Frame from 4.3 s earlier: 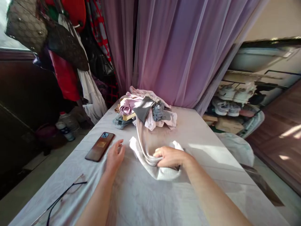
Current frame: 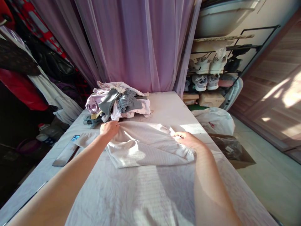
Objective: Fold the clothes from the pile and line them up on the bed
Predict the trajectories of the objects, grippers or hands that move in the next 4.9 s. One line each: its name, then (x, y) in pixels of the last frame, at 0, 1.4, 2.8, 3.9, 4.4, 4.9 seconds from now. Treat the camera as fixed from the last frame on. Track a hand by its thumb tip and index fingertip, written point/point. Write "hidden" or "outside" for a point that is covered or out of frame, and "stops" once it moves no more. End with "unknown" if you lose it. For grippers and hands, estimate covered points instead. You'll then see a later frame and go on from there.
white ribbed pants: (140, 144) (140, 143) (136, 139) (146, 131) (141, 123) (149, 116)
left hand: (120, 127)/(119, 128) (139, 157)/(136, 157) (127, 130)/(128, 128) (120, 147)/(120, 146) (116, 155)/(117, 149) (109, 145)/(111, 146)
right hand: (175, 141)/(171, 137) (175, 131)/(174, 126) (171, 129)/(171, 128) (183, 92)/(186, 90) (172, 75)/(175, 74) (195, 69)/(195, 67)

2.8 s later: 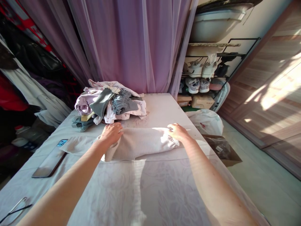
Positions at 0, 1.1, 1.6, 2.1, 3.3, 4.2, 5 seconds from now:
white ribbed pants: (132, 143) (143, 134) (138, 126) (146, 118) (138, 143) (137, 145) (135, 141)
left hand: (121, 133)/(122, 131) (115, 152)/(114, 151) (110, 161)/(111, 154) (102, 150)/(103, 151) (62, 134)/(69, 137) (90, 142)/(89, 137) (79, 139)/(78, 141)
right hand: (167, 131)/(167, 130) (183, 95)/(185, 93) (172, 77)/(174, 76) (195, 72)/(194, 70) (190, 111)/(189, 115) (177, 128)/(180, 123) (179, 123)/(180, 123)

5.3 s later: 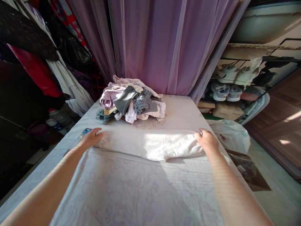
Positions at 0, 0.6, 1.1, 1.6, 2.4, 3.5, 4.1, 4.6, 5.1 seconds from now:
brown smartphone: (81, 137) (81, 137) (81, 137) (81, 137) (81, 137) (81, 137) (81, 137) (81, 141) (73, 142)
left hand: (103, 133)/(101, 130) (100, 138)/(99, 131) (98, 139)/(97, 130) (97, 140)/(94, 133) (110, 141)/(111, 133) (113, 133)/(113, 133) (119, 139)/(119, 133) (90, 142)/(82, 139) unknown
right hand: (197, 132)/(199, 129) (163, 158)/(160, 158) (163, 163)/(160, 161) (163, 162)/(159, 161) (163, 161)/(160, 157) (161, 130)/(159, 130) (159, 140)/(158, 134) stops

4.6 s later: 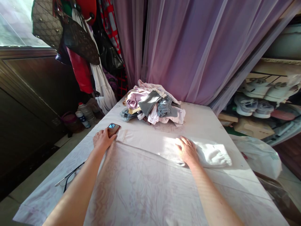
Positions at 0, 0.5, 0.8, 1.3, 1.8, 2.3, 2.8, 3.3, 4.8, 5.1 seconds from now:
brown smartphone: (109, 132) (105, 132) (102, 131) (106, 128) (106, 132) (104, 134) stops
right hand: (177, 144)/(176, 139) (177, 144)/(176, 139) (177, 144)/(175, 139) (177, 144)/(175, 139) (177, 144)/(175, 139) (185, 155)/(181, 153) (182, 165)/(176, 162) (181, 165)/(177, 163) (181, 168)/(179, 160) (182, 168)/(180, 160)

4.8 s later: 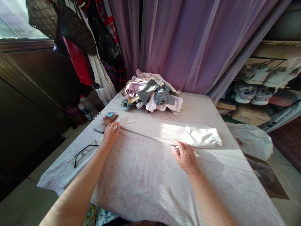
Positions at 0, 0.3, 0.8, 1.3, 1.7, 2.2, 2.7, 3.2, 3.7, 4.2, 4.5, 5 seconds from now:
white ribbed pants: (166, 133) (166, 133) (167, 135) (167, 135) (167, 135) (167, 135) (167, 135) (166, 131) (165, 132) (162, 131) (160, 130) (160, 130)
left hand: (118, 126)/(119, 124) (117, 130)/(119, 129) (113, 133)/(117, 131) (113, 133)/(118, 131) (115, 136)/(118, 132) (114, 135)/(117, 131) (114, 135)/(116, 131) (139, 131)/(141, 129) (146, 135)/(147, 128) (169, 147)/(171, 140) (179, 150)/(181, 145) (178, 146)/(179, 146)
right hand: (176, 148)/(174, 142) (177, 148)/(175, 142) (184, 153)/(183, 146) (186, 153)/(184, 146) (190, 154)/(187, 147) (190, 153)/(187, 147) (189, 155)/(185, 149) (179, 148)/(174, 145) (177, 150)/(174, 149) (212, 141)/(213, 137) (218, 139)/(216, 143) (217, 143)/(218, 143)

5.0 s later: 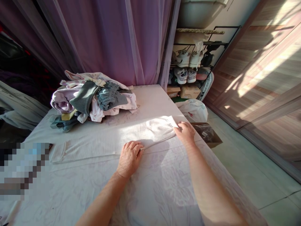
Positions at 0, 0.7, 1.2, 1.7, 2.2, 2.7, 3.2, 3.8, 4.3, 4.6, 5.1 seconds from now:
white ribbed pants: (120, 139) (125, 139) (124, 139) (124, 139) (125, 139) stops
left hand: (142, 150)/(144, 148) (128, 137)/(128, 133) (118, 136)/(115, 127) (118, 136)/(113, 127) (119, 137)/(114, 127) (120, 137)/(116, 128) (119, 137)/(114, 127) (119, 137)/(115, 128) (119, 137)/(114, 128) (112, 136)/(110, 129) (76, 140)/(76, 141)
right hand: (175, 127)/(175, 126) (154, 126)/(153, 120) (160, 119)/(158, 117) (164, 123)/(163, 125) (162, 120)/(164, 121) (141, 126)/(139, 126) (137, 150)/(136, 151) (135, 136)/(133, 134) (135, 130)/(134, 124) (144, 127)/(142, 123) (148, 120)/(147, 121)

